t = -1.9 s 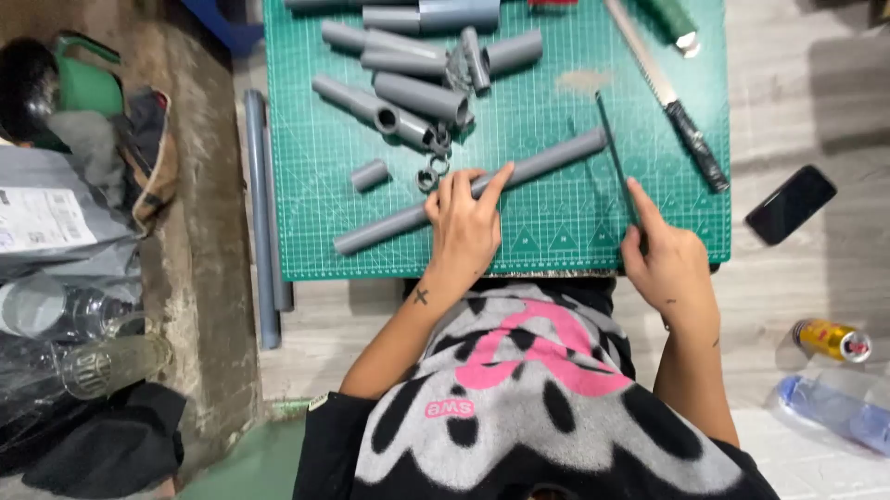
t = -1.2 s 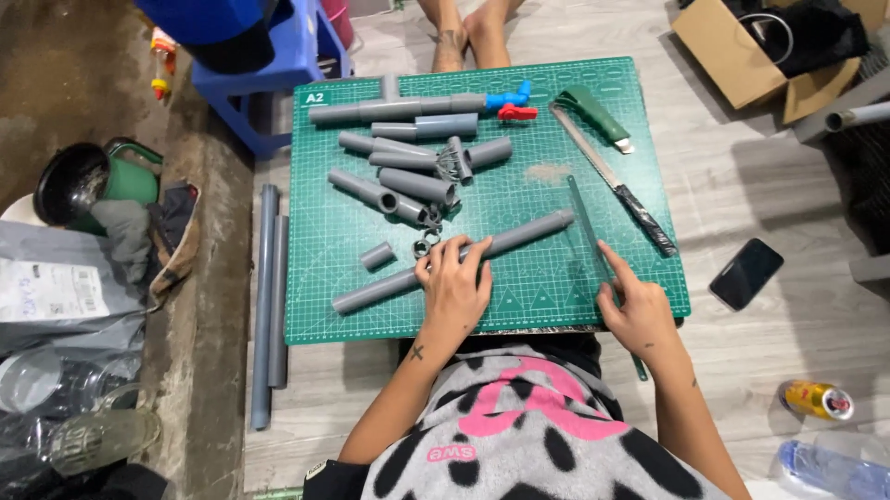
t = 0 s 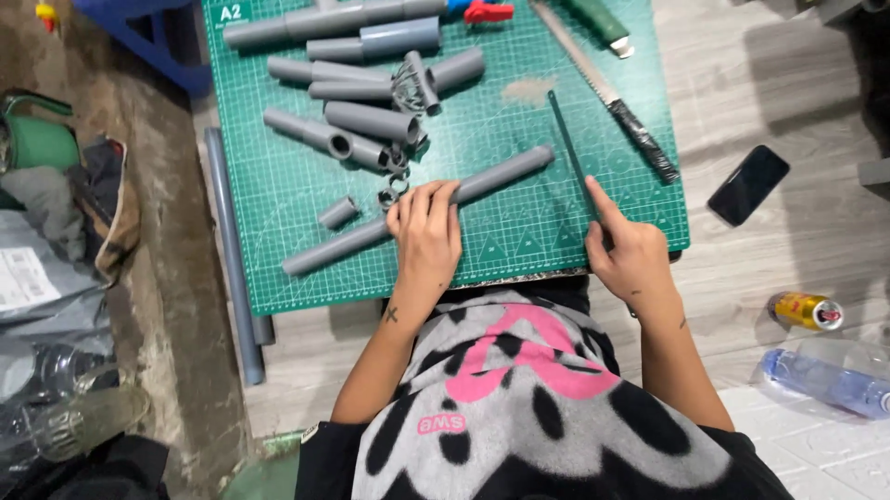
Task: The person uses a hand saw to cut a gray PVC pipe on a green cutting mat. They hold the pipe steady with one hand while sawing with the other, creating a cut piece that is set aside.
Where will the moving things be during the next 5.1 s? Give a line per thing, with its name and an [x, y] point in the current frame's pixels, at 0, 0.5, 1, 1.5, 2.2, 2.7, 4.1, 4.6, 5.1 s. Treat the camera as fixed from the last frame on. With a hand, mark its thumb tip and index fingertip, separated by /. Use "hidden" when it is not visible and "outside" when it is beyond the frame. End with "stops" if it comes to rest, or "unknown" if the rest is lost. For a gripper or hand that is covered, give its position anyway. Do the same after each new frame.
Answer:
teal hacksaw blade: [591, 199] [570, 195] [574, 209] [572, 217] [570, 223] [575, 231] [555, 209] [546, 209] [545, 201]
left hand: [452, 203]/[461, 182] [455, 201]/[466, 171] [452, 195]/[463, 167] [468, 198]/[460, 172] [473, 196]/[461, 176] [470, 199]/[465, 180] [520, 180]/[521, 159] stops
right hand: [598, 227]/[588, 175] [590, 232]/[568, 187] [595, 245]/[571, 200] [589, 258]/[569, 207] [584, 257]/[565, 205] [578, 255]/[566, 200] [574, 250]/[555, 195] [561, 256]/[545, 199] [556, 246]/[548, 189]

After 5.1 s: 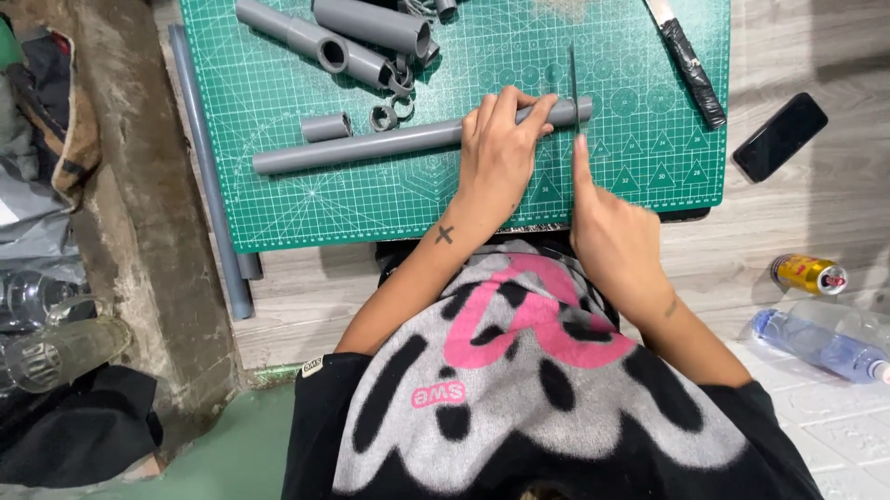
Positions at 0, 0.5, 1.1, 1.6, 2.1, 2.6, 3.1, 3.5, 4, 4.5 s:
teal hacksaw blade: [578, 150] [577, 119] [578, 135] [580, 160] [583, 176] [610, 198] [668, 162] [641, 164] [632, 171] [648, 155]
left hand: [547, 122]/[555, 95] [546, 125]/[554, 96] [544, 121]/[553, 94] [543, 122]/[551, 93] [546, 119]/[550, 89] [544, 122]/[555, 95] [543, 120]/[543, 88] [530, 119]/[532, 79] [528, 130]/[528, 89] [522, 120]/[523, 76]
right hand: [583, 202]/[586, 136] [574, 160]/[594, 98] [577, 176]/[592, 119] [584, 203]/[593, 143] [586, 217]/[595, 164] [619, 225]/[610, 185] [668, 207]/[681, 139] [643, 200]/[661, 140] [624, 198]/[636, 139] [632, 192]/[657, 128]

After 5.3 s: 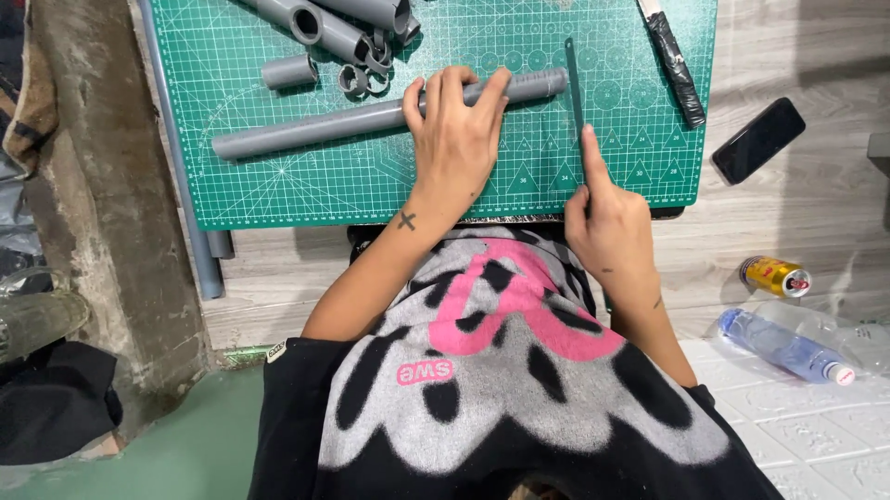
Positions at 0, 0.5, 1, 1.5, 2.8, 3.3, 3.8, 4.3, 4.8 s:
teal hacksaw blade: [584, 156] [568, 153] [567, 155] [582, 175] [672, 165] [641, 153] [617, 173] [661, 143] [617, 170]
left hand: [500, 97]/[503, 73] [512, 101]/[508, 71] [514, 98]/[506, 70] [514, 99]/[509, 71] [507, 109]/[509, 82] [503, 97]/[504, 80] [524, 117]/[527, 124] [521, 125]/[533, 79] [523, 120]/[527, 84]
right hand: [585, 192]/[591, 127] [570, 188]/[578, 121] [569, 189]/[572, 121] [584, 202]/[581, 139] [671, 189]/[675, 134] [627, 164]/[633, 115] [600, 162]/[591, 122] [661, 165]/[671, 137] [618, 214]/[623, 136]

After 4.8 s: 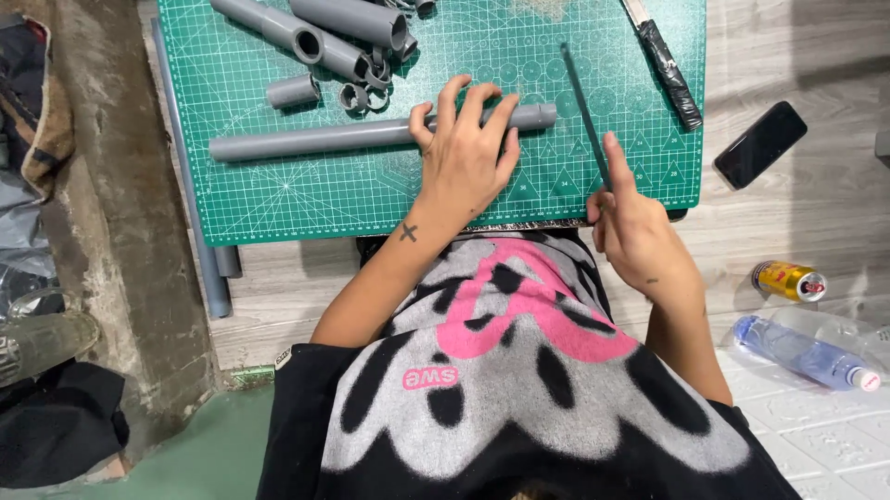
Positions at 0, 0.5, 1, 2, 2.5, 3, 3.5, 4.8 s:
teal hacksaw blade: [604, 169] [579, 196] [555, 157] [541, 111] [532, 97] [537, 103] [544, 107] [559, 193]
right hand: [608, 212]/[606, 137] [581, 217]/[572, 148] [555, 195]/[557, 121] [547, 154]/[548, 81] [535, 151]/[543, 76] [542, 165]/[550, 90] [541, 139]/[548, 61] [561, 220]/[557, 157]

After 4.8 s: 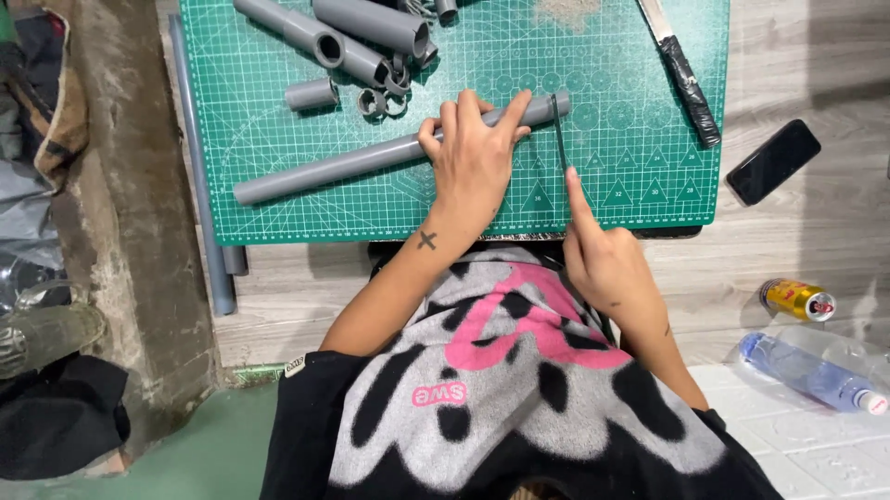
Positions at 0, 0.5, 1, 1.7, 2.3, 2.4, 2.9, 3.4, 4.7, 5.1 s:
teal hacksaw blade: [574, 206] [575, 209] [568, 194] [570, 197] [593, 215] [609, 220] [595, 213] [577, 195] [571, 180] [583, 206]
right hand: [575, 232]/[574, 169] [580, 238]/[578, 171] [570, 215]/[568, 154] [569, 220]/[569, 158] [590, 229]/[581, 169] [606, 230]/[588, 170] [592, 230]/[576, 166] [583, 223]/[568, 151] [578, 196]/[564, 130] [586, 240]/[587, 168]

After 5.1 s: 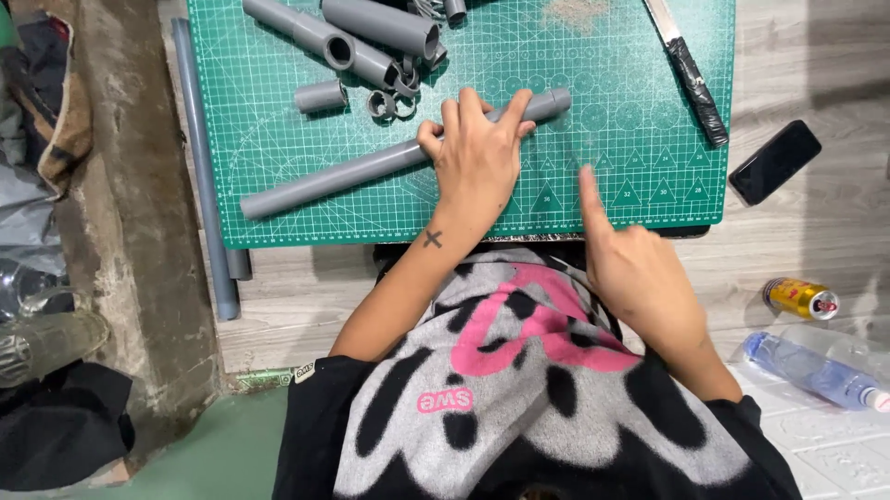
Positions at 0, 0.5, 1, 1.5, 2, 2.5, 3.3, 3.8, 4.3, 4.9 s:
teal hacksaw blade: [590, 206] [588, 172] [571, 158] [566, 143] [569, 176] [652, 134] [583, 129] stops
serrated knife with black taped handle: [672, 39] [672, 39] [672, 39] [672, 39] [672, 39] [672, 39] [675, 43] [705, 78] [700, 130] [615, 162]
left hand: [524, 116]/[526, 92] [531, 122]/[525, 97] [531, 123]/[526, 98] [531, 122]/[525, 99] [533, 116]/[520, 92] [533, 123]/[524, 98] [534, 135]/[519, 107] [533, 143]/[532, 110] [535, 151]/[529, 118] [537, 149]/[531, 114]
right hand: [592, 239]/[593, 168] [591, 191]/[578, 123] [577, 175]/[569, 103] [570, 155]/[563, 89] [567, 209]/[577, 133] [654, 155]/[657, 74] [687, 99]/[705, 57] [733, 134]/[730, 91] [718, 173]/[722, 151] [629, 191]/[641, 178]

